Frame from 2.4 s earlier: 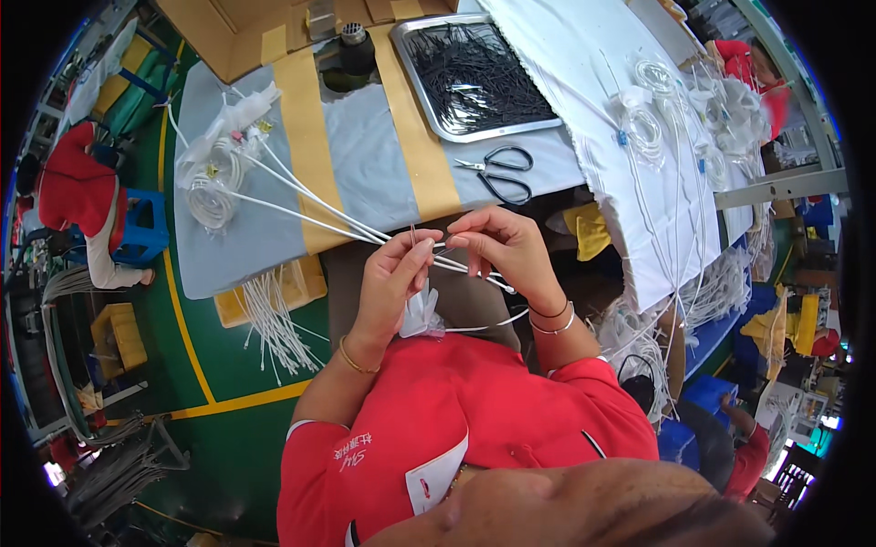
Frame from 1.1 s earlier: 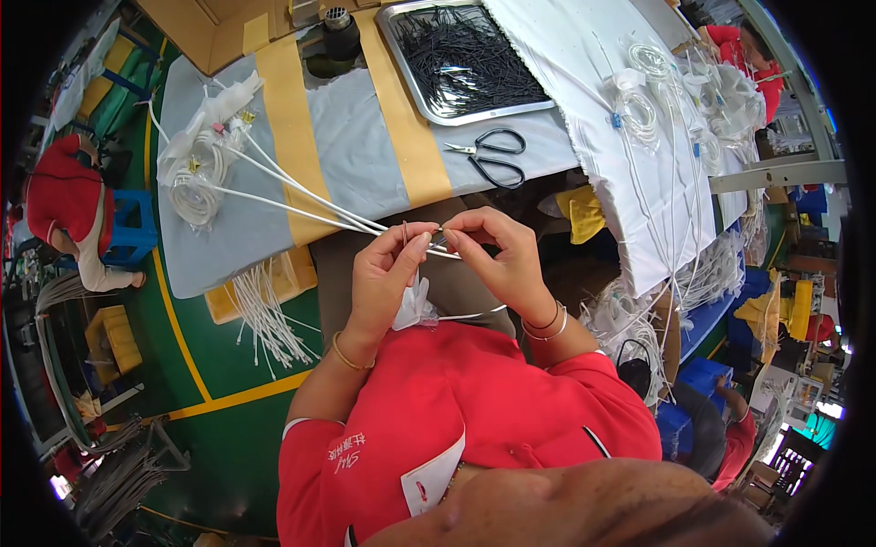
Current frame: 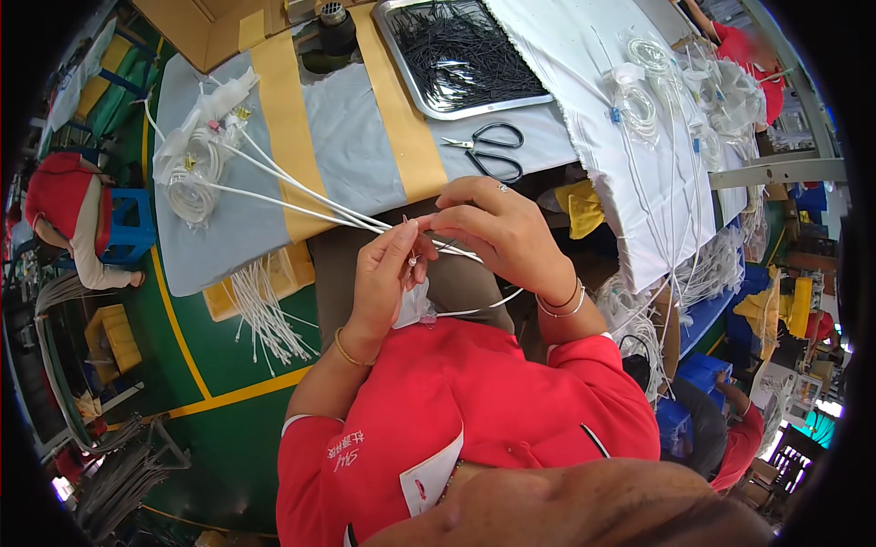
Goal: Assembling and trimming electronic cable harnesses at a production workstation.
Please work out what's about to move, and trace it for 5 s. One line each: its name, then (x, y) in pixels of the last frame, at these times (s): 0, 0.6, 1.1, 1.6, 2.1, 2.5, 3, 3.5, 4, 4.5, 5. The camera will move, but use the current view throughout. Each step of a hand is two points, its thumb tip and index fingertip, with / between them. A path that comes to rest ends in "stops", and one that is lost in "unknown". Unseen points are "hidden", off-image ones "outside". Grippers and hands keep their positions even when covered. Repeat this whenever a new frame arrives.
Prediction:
bagged white cable coil with red tag: (415, 305) (415, 308) (420, 295) (413, 297) (420, 303) (420, 297) (436, 293) (441, 292) (418, 294) (420, 293) (433, 297)
left hand: (411, 229)/(435, 221) (423, 236)/(437, 232) (385, 221)/(399, 208) (372, 249)/(380, 258) (396, 264)/(400, 276) (391, 260)/(395, 275) (401, 251)/(402, 266) (409, 248)/(409, 261) (398, 253)/(400, 266) (399, 254)/(401, 267) (409, 260)/(413, 271)
right hand: (451, 229)/(449, 218) (453, 244)/(455, 236) (434, 235)/(430, 217) (427, 243)/(433, 234) (427, 242)/(422, 231) (415, 241)/(413, 236) (433, 236)/(432, 230) (447, 233)/(442, 227) (674, 310)/(658, 306) (500, 240)/(492, 215) (454, 249)/(453, 230)

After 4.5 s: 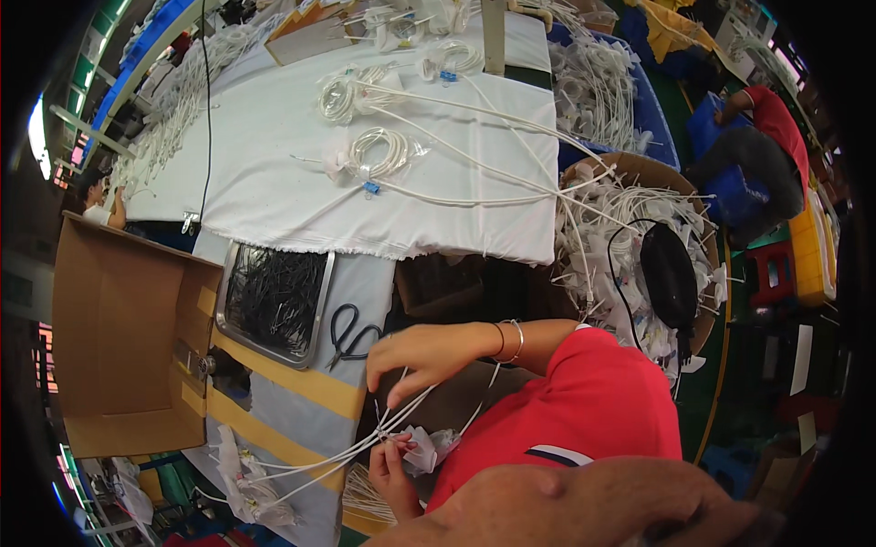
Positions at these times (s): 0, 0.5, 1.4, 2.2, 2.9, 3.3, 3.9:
bagged white cable coil with red tag: (427, 447) (428, 450) (422, 458) (378, 473) (292, 446) (283, 441) (272, 435)
left hand: (388, 446)/(401, 447) (398, 442)/(409, 440) (397, 447)/(407, 441) (328, 477)/(343, 471) (214, 393)/(225, 387) (211, 388)/(221, 381) (205, 377)/(217, 374)
right hand: (397, 405)/(383, 389) (392, 429)/(383, 416) (390, 425)/(391, 415) (362, 403)/(361, 400) (342, 341)/(345, 345) stops

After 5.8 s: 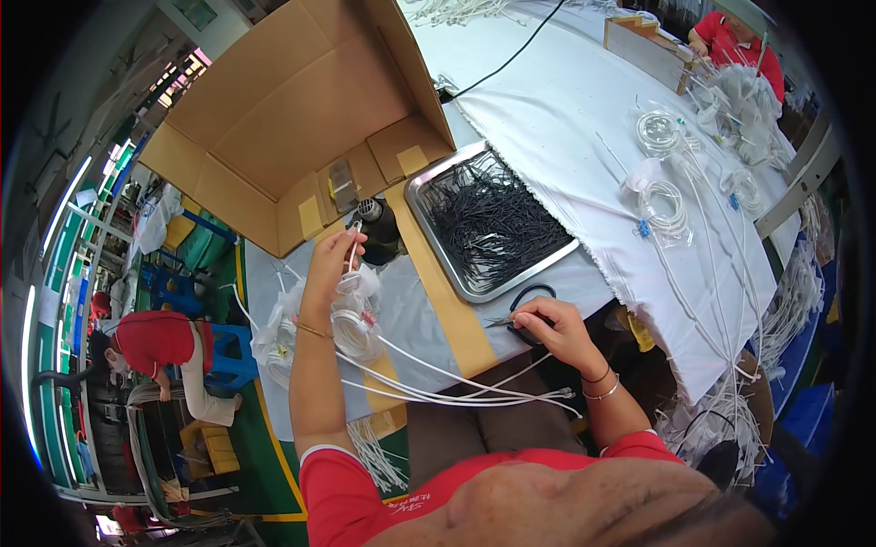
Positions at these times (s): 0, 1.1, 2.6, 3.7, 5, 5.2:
bagged white cable coil with red tag: (355, 325) (279, 410) (287, 387) stops
bagged white cable coil with blue tag: (661, 205) (661, 205) (586, 317) (326, 461) (473, 445) (476, 452)
black scissors: (523, 316) (523, 316) (523, 316) (523, 316) (526, 381) (529, 392)
left hand: (352, 230)/(363, 240) (207, 354)/(213, 336) (398, 396)/(408, 376) (259, 444)/(273, 436) (474, 419)/(485, 413) (472, 417)/(483, 410)
right hand: (522, 317)/(517, 317) (524, 309)/(520, 311) (611, 350)/(612, 317) (576, 422)/(565, 399) (499, 402)/(496, 399) (499, 407)/(504, 401)

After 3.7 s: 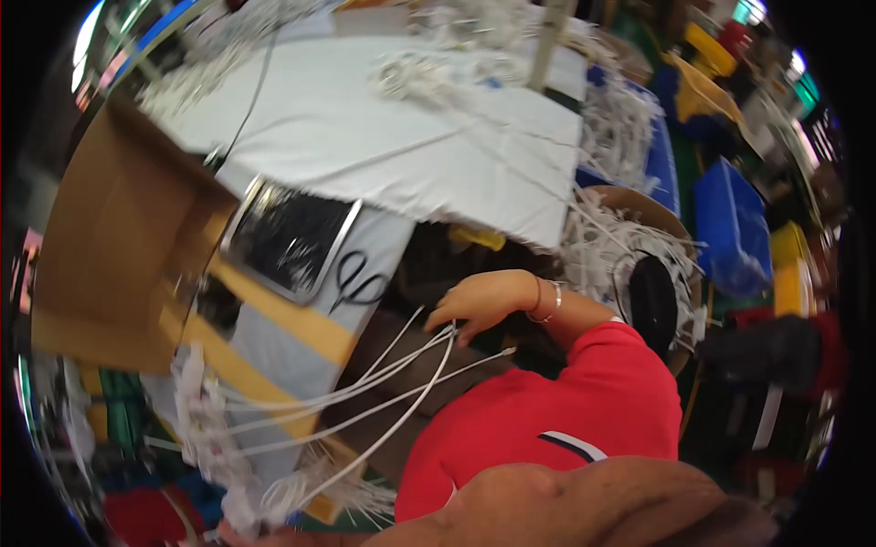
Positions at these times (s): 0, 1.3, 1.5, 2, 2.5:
bagged white cable coil with blue tag: (274, 499) (376, 412) (381, 415) (360, 405) (364, 407)
black scissors: (353, 284) (377, 334) (385, 339) (375, 320) (380, 331)
left hand: (242, 532)/(248, 519) (373, 396)/(380, 386) (368, 394)/(374, 384) (374, 384)/(373, 369) (369, 386)/(372, 374)
right hand: (455, 337)/(430, 327) (369, 365)/(370, 365) (371, 367)/(376, 362) (360, 345)/(370, 343) (370, 353)/(373, 342)

